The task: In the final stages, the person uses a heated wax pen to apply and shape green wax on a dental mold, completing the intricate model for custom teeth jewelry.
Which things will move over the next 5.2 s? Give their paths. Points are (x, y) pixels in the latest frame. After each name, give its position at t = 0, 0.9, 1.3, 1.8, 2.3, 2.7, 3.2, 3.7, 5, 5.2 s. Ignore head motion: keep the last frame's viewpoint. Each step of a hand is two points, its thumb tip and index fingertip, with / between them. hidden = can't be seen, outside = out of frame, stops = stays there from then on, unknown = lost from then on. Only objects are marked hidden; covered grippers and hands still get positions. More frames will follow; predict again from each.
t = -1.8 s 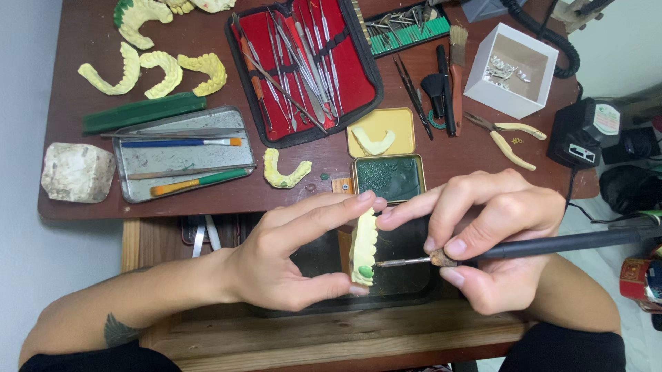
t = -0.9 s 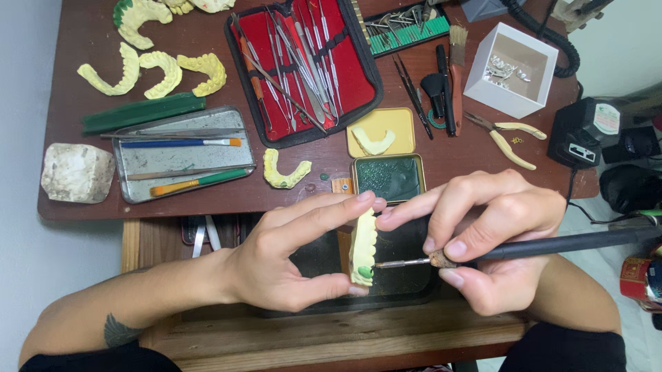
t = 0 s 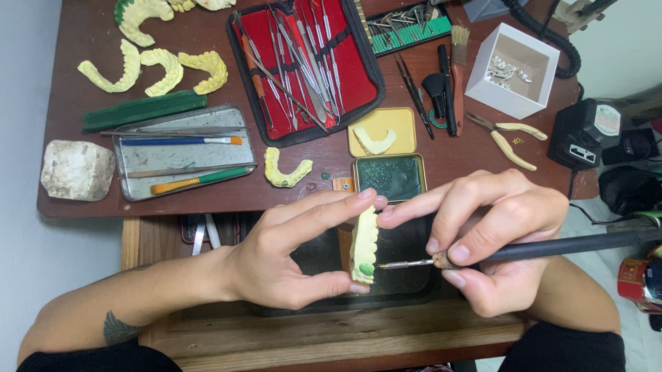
yellow dental mold with green wax spot: (364, 245) (365, 246) (364, 246) (365, 245) (363, 244) (344, 248) (346, 260) (349, 233) (355, 237) (355, 237)
black heated wax pen: (528, 250) (529, 251) (529, 248) (530, 248) (534, 236) (535, 196) (482, 176) (469, 177) (465, 181) (465, 181)
left hand: (362, 284)/(365, 197) (363, 287)/(366, 198) (364, 286)/(366, 196) (363, 286)/(366, 197) (363, 285)/(363, 197) (359, 260)/(330, 223) (321, 257)/(312, 276) (323, 232)/(344, 217) (333, 239)/(345, 225) (334, 239)/(346, 226)
right hand: (450, 267)/(460, 259) (448, 269)/(457, 261) (448, 264)/(454, 257) (448, 264)/(458, 256) (460, 250)/(474, 238) (463, 203)/(481, 182) (421, 174)/(430, 164) (411, 175)/(422, 169) (407, 176)/(415, 173) (407, 176)/(416, 172)

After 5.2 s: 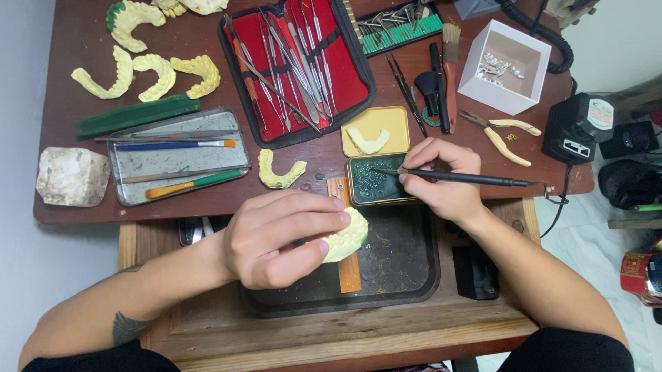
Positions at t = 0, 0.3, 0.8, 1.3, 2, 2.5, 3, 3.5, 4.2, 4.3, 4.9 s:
yellow dental mold with green wax spot: (346, 236) (349, 234) (350, 230) (346, 221) (341, 200) (346, 196) (345, 188) (342, 179) (343, 203) (345, 210) (336, 200)
left hand: (326, 238)/(337, 225) (326, 246)/(323, 244) (331, 242)/(331, 236) (342, 256)/(327, 244) (335, 234)/(326, 211) (338, 228)/(333, 214) (341, 228)/(338, 218) (334, 218)/(329, 202) (330, 206)/(336, 184) (335, 211)/(342, 189) (334, 183)/(344, 166)

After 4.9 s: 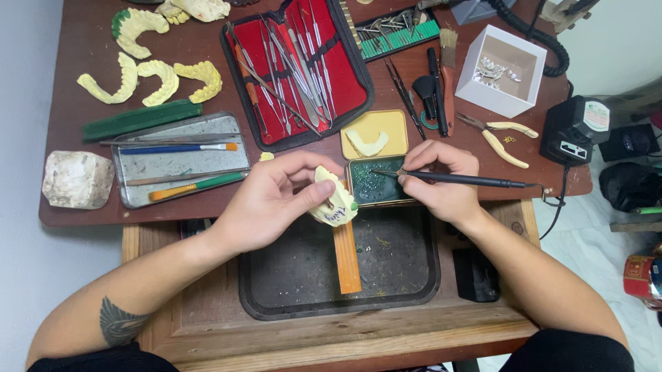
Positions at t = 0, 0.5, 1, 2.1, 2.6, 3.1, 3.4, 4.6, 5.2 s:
yellow dental mold with green wax spot: (335, 200) (336, 182) (340, 180) (334, 173) (335, 179) (339, 198) (344, 214) (343, 221) (342, 221)
black heated wax pen: (456, 179) (455, 179) (455, 179) (456, 179) (456, 180) (534, 215) (525, 241) (511, 236) (510, 237)
left hand: (333, 183)/(343, 167) (323, 174)/(339, 163) (320, 200)/(332, 175) (314, 201)/(319, 174) (321, 215)/(312, 192) (319, 244)/(310, 215) (320, 272)/(315, 231) (317, 277)/(309, 229) (318, 275)/(309, 230)
right hand: (396, 174)/(406, 170) (397, 175)/(405, 170) (398, 175)/(405, 169) (400, 176)/(407, 172) (399, 176)/(407, 173) (477, 223)/(495, 200) (454, 249)/(469, 234) (447, 247)/(457, 234) (442, 249)/(455, 237)

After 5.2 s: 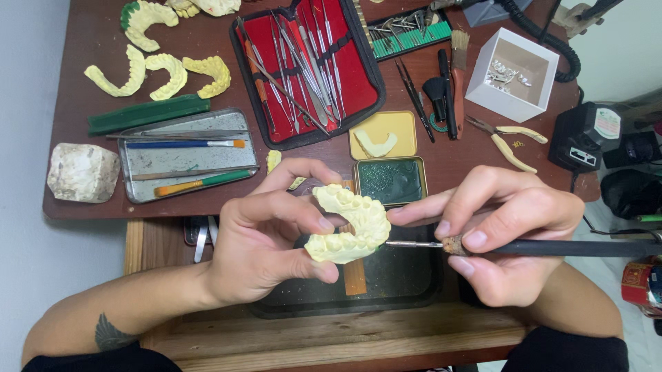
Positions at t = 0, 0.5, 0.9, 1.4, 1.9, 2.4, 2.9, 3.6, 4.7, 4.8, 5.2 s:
black heated wax pen: (530, 247) (529, 246) (529, 245) (529, 244) (530, 243) (532, 243) (533, 246) (532, 255) (520, 270) stops
right hand: (457, 256)/(472, 245) (456, 254)/(471, 243) (458, 254)/(473, 243) (458, 252)/(473, 241) (456, 250)/(476, 240) (461, 251)/(477, 239) (462, 253)/(479, 242) (461, 261)/(478, 250) (450, 265)/(472, 263) stops

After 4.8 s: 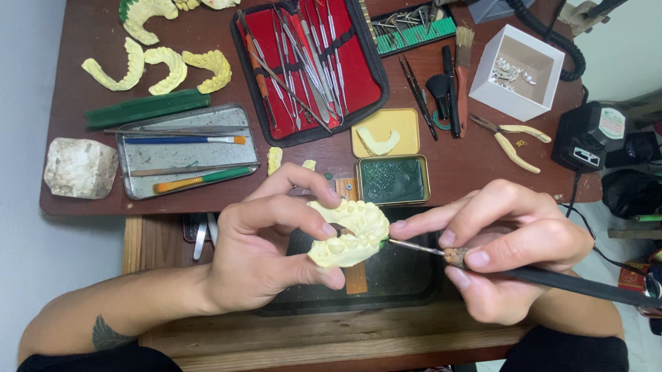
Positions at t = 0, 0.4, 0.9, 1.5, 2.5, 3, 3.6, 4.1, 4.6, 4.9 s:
black heated wax pen: (528, 273) (526, 274) (527, 272) (529, 270) (532, 265) (534, 267) (537, 264) (545, 255) (552, 242) (531, 205)
left hand: (338, 284)/(325, 236) (338, 284)/(324, 239) (339, 285)/(325, 240) (339, 287)/(325, 241) (336, 296)/(326, 247) (336, 298)/(327, 249) (335, 300)/(325, 249) (343, 302)/(328, 258) (350, 294)/(335, 260) (346, 280)/(335, 257)
right hand: (454, 266)/(478, 265) (455, 269)/(476, 268) (456, 266)/(475, 265) (456, 264)/(480, 263) (461, 264)/(480, 258) (463, 268)/(482, 258) (467, 263)/(489, 257) (479, 257)/(508, 236) (492, 245)/(524, 228) (462, 206)/(478, 188)

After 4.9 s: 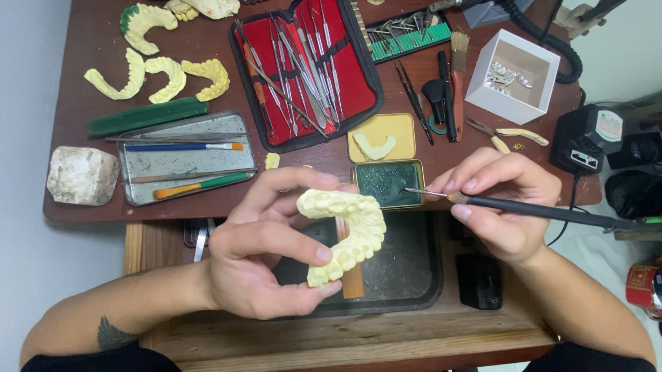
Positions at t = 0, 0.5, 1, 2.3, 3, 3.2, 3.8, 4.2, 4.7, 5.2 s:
yellow dental mold with green wax spot: (354, 231) (341, 219) (326, 211) (336, 183) (355, 199) (356, 204) (335, 202) (332, 201) (331, 196) (333, 182)
black heated wax pen: (522, 208) (488, 189) (483, 189) (475, 187) stops
left hand: (338, 283)/(326, 261) (327, 256)/(311, 170) (333, 265)/(339, 179) (309, 175)/(329, 173) (347, 234)/(348, 176) (347, 242)/(356, 179) (344, 254)/(330, 178) (341, 263)/(326, 181) (320, 259)/(327, 169) (300, 206)/(329, 146)
right hand: (455, 209)/(471, 191) (438, 188)/(452, 177) (432, 188)/(445, 177) (414, 186)/(427, 185) stops

